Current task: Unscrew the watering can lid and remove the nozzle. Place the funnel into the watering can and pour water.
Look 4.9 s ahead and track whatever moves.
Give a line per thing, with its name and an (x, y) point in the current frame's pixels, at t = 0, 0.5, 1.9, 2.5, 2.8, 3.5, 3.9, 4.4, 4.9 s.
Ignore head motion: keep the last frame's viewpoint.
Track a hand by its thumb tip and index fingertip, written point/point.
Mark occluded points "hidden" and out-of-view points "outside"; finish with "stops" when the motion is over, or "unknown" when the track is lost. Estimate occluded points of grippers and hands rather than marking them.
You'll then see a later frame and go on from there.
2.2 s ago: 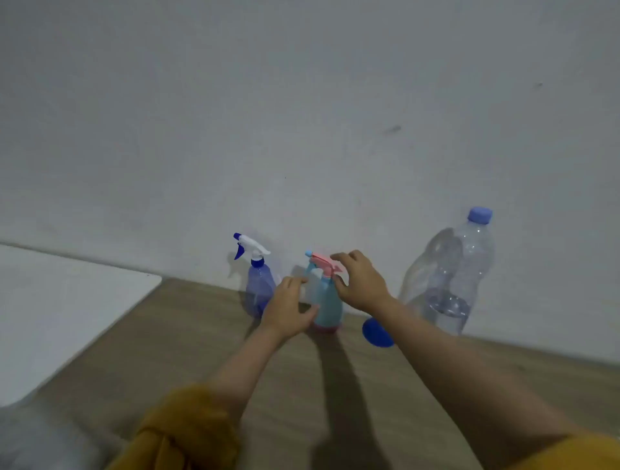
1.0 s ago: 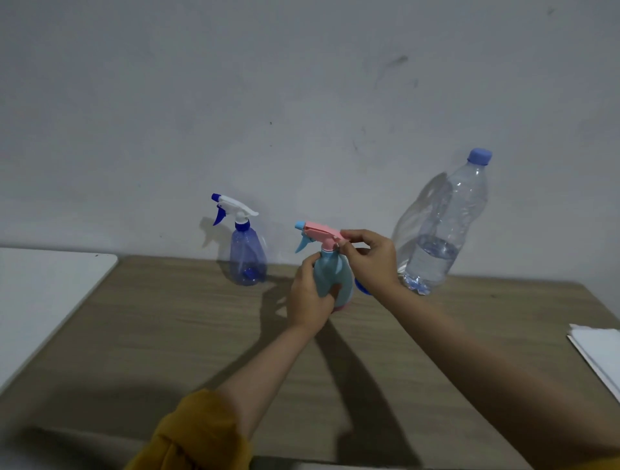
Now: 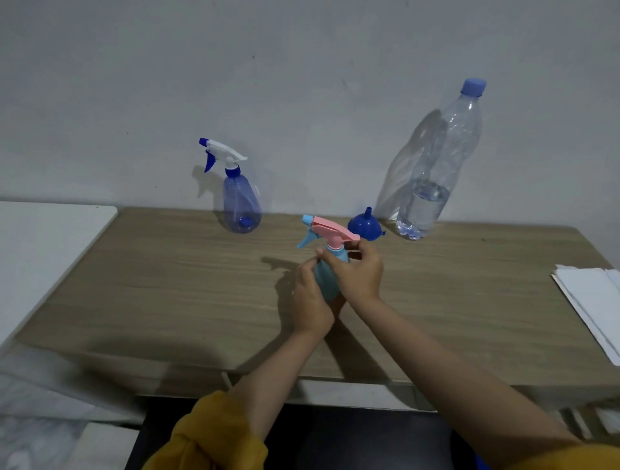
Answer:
pink and blue spray nozzle: (330, 231) (332, 237) (335, 237) (340, 238) (341, 221) (402, 172) (374, 271) stops
blue funnel: (365, 226) (365, 226) (365, 226) (365, 226) (365, 226) (365, 226) (365, 226) (359, 225) (355, 218)
left hand: (349, 291)/(316, 259) (348, 294)/(316, 258) (325, 293)/(313, 261) (349, 298)/(321, 259) stops
right hand: (320, 248)/(338, 243) (322, 255)/(336, 242) (324, 253)/(338, 245) (345, 262)/(334, 237) (340, 242)/(331, 227) (394, 194)/(404, 191) (378, 282)/(387, 286) (369, 234)/(355, 207) (360, 235)/(346, 209)

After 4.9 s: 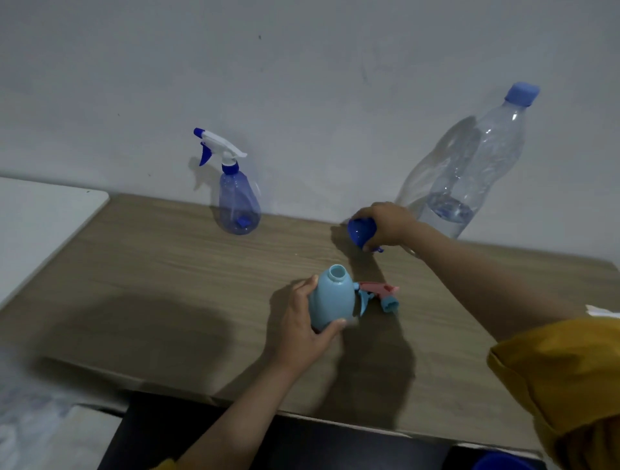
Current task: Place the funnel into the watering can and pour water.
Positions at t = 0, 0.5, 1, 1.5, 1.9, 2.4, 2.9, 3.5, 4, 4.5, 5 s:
blue funnel: (362, 232) (370, 213) (340, 255) (342, 261) stops
large clear plastic water bottle: (472, 174) (472, 174) (472, 174) (472, 174) (472, 174) (472, 174) (480, 187) (543, 259) (531, 298) (521, 288) (519, 288)
small blue bottle cap: (522, 94) (522, 94) (522, 94) (522, 94) (522, 94) (522, 94) (533, 98) outside outside outside outside
left hand: (344, 323)/(316, 277) (344, 323)/(314, 278) (343, 325)/(316, 282) (347, 310)/(302, 256) (400, 274)/(324, 200) (528, 186)/(476, 130) (516, 170)/(489, 135) (606, 249)/(571, 196) (584, 290)/(540, 237) (585, 285)/(538, 235) (580, 286)/(534, 233)
right hand: (366, 251)/(353, 219) (377, 209)/(389, 192) (338, 277)/(361, 243) (337, 289)/(361, 243) (418, 220)/(436, 200) (518, 111)/(534, 82) (528, 104)/(531, 89) outside (615, 192)/outside (616, 203)/(614, 161) outside/(612, 179)

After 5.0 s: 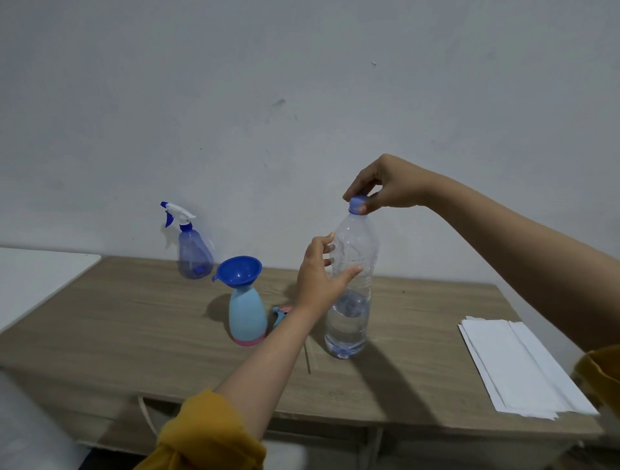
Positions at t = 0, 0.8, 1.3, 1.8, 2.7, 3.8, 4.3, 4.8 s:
large clear plastic water bottle: (352, 281) (351, 279) (351, 273) (352, 274) (310, 284) (308, 304) (314, 324) (337, 325)
small blue bottle cap: (358, 204) (395, 207) (389, 354) (391, 359) stops
left hand: (361, 266)/(333, 238) (361, 264)/(335, 237) (360, 267)/(333, 238) (357, 264)/(333, 236) (255, 284)/(222, 253) (250, 280)/(227, 252) (248, 283)/(230, 253) (241, 284)/(230, 254)
right hand: (363, 212)/(348, 201) (380, 214)/(385, 208) (381, 363)/(394, 363) (354, 292)/(388, 257) (287, 264)/(300, 207) (271, 270)/(265, 208) (263, 292)/(244, 236) (272, 295)/(250, 248)

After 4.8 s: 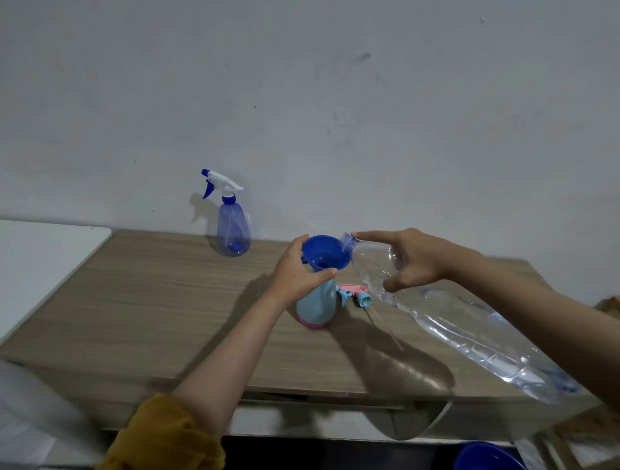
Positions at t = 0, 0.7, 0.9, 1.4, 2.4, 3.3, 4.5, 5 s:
light blue spray bottle body: (318, 300) (318, 300) (318, 300) (318, 300) (318, 300) (318, 300) (319, 298) (304, 298)
blue funnel: (325, 253) (324, 253) (324, 253) (323, 254) (325, 253) (325, 253) (319, 252) (348, 262)
large clear plastic water bottle: (453, 312) (458, 312) (459, 311) (464, 314) (437, 292) (448, 261) (444, 253) (444, 253)
left hand: (336, 269)/(311, 234) (335, 268)/(310, 236) (335, 269)/(310, 236) (334, 269)/(309, 235) (336, 269)/(311, 236) (339, 268)/(310, 236) (335, 292)/(316, 271) (318, 295)/(301, 276)
right hand: (385, 282)/(351, 230) (384, 283)/(347, 237) (384, 283)/(346, 236) (387, 284)/(349, 239) (403, 259)/(400, 189) (432, 242)/(492, 193) (316, 271)/(298, 228) (346, 274)/(351, 245)

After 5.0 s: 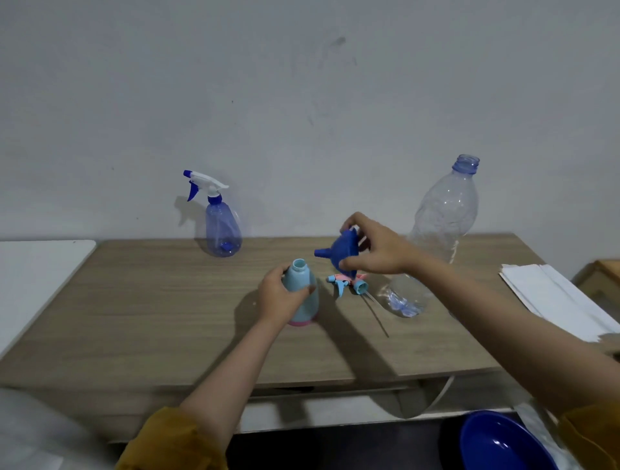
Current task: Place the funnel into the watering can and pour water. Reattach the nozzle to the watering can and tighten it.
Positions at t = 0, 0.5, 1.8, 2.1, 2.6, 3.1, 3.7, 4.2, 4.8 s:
pink and blue spray nozzle: (349, 281) (349, 281) (347, 260) (342, 220) (317, 169) (300, 173) (284, 251) (286, 250) (295, 248)
blue funnel: (341, 251) (342, 326) (338, 332) stops
left hand: (314, 287)/(296, 270) (308, 288)/(287, 270) stops
right hand: (340, 264)/(343, 234) (331, 346)/(347, 316) (348, 263)/(349, 254) (346, 209)/(344, 208) (333, 176)/(336, 171) (319, 183)/(326, 182) (296, 256)/(305, 253) (288, 272)/(292, 256) (289, 276)/(294, 261)

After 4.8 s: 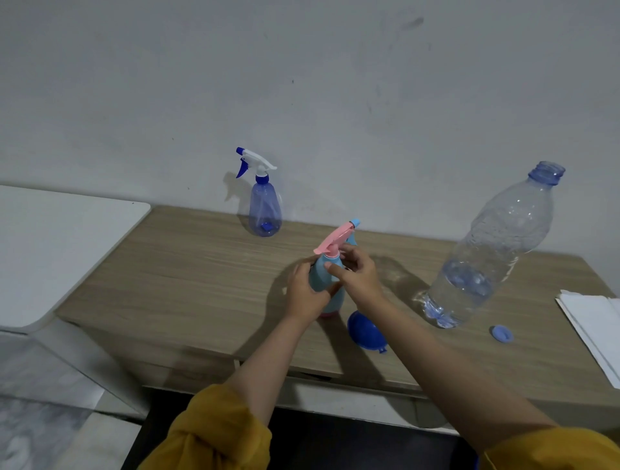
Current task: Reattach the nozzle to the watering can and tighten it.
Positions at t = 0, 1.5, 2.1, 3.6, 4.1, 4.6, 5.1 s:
light blue spray bottle body: (327, 284) (325, 283) (315, 295) (346, 368) (325, 310) (325, 263) (325, 238)
pink and blue spray nozzle: (336, 238) (335, 240) (331, 243) (318, 299) (323, 236) (334, 192) (322, 183)
left hand: (342, 283)/(321, 260) (330, 283)/(321, 259) (310, 306)/(298, 279) (232, 330)/(198, 307) (303, 300)/(276, 270) (344, 287)/(312, 242) (338, 257)/(310, 233)
right hand: (325, 266)/(332, 252) (320, 258)/(327, 252) (314, 259)/(326, 244) (314, 318)/(307, 316) (304, 245)/(314, 235) (316, 194)/(337, 181) (329, 190)/(330, 182)

